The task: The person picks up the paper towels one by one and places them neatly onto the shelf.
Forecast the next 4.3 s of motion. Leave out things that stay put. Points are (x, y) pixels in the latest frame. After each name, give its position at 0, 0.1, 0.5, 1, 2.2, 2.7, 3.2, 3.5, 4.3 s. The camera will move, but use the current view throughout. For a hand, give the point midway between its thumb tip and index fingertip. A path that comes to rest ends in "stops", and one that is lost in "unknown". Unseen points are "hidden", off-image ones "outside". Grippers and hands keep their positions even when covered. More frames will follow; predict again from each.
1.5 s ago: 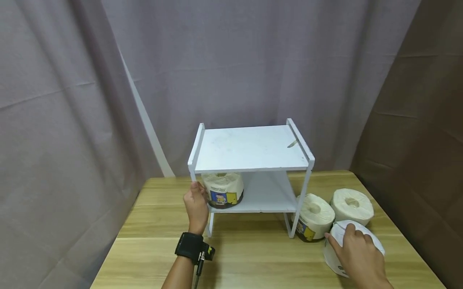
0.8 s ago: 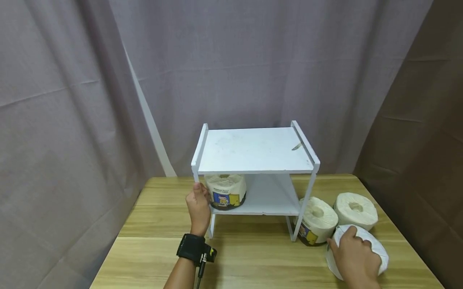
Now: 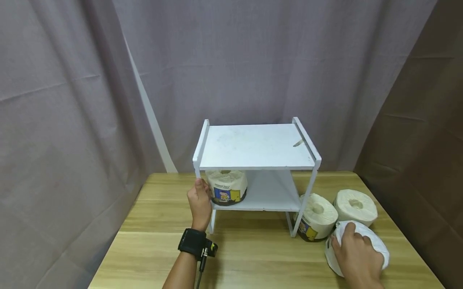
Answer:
white-wrapped paper roll with black cartoon print: (355, 249) (356, 248) (359, 248) (356, 247) (336, 238) (324, 235) (314, 229) (308, 225) (297, 215)
right hand: (349, 236) (350, 236) (352, 235) (347, 233) (326, 233) (317, 235) (312, 235) (305, 231) (296, 221)

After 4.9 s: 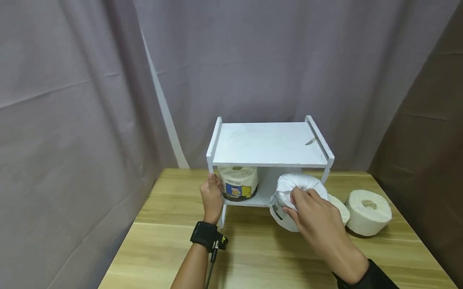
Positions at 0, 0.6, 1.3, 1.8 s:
white-wrapped paper roll with black cartoon print: (298, 202) (294, 194) (291, 190) (291, 188)
right hand: (296, 206) (293, 198) (288, 188) (285, 184)

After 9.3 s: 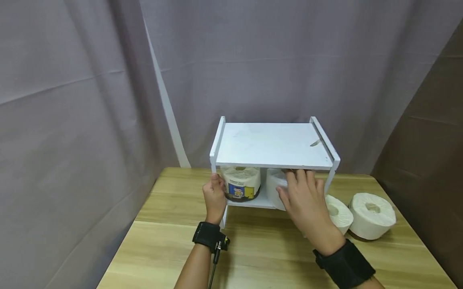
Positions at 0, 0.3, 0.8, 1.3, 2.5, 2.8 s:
right hand: (289, 181) (284, 184) (282, 180) (283, 183) (295, 191) (296, 189)

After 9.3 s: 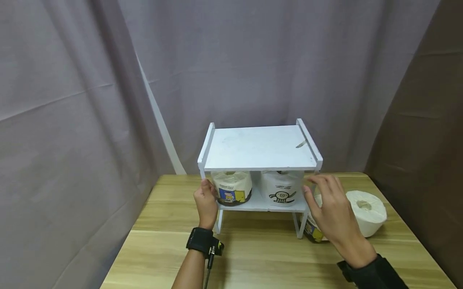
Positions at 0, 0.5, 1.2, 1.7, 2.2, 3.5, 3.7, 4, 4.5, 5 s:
right hand: (314, 184) (333, 186) (334, 193) (331, 198) (329, 205) (331, 220) stops

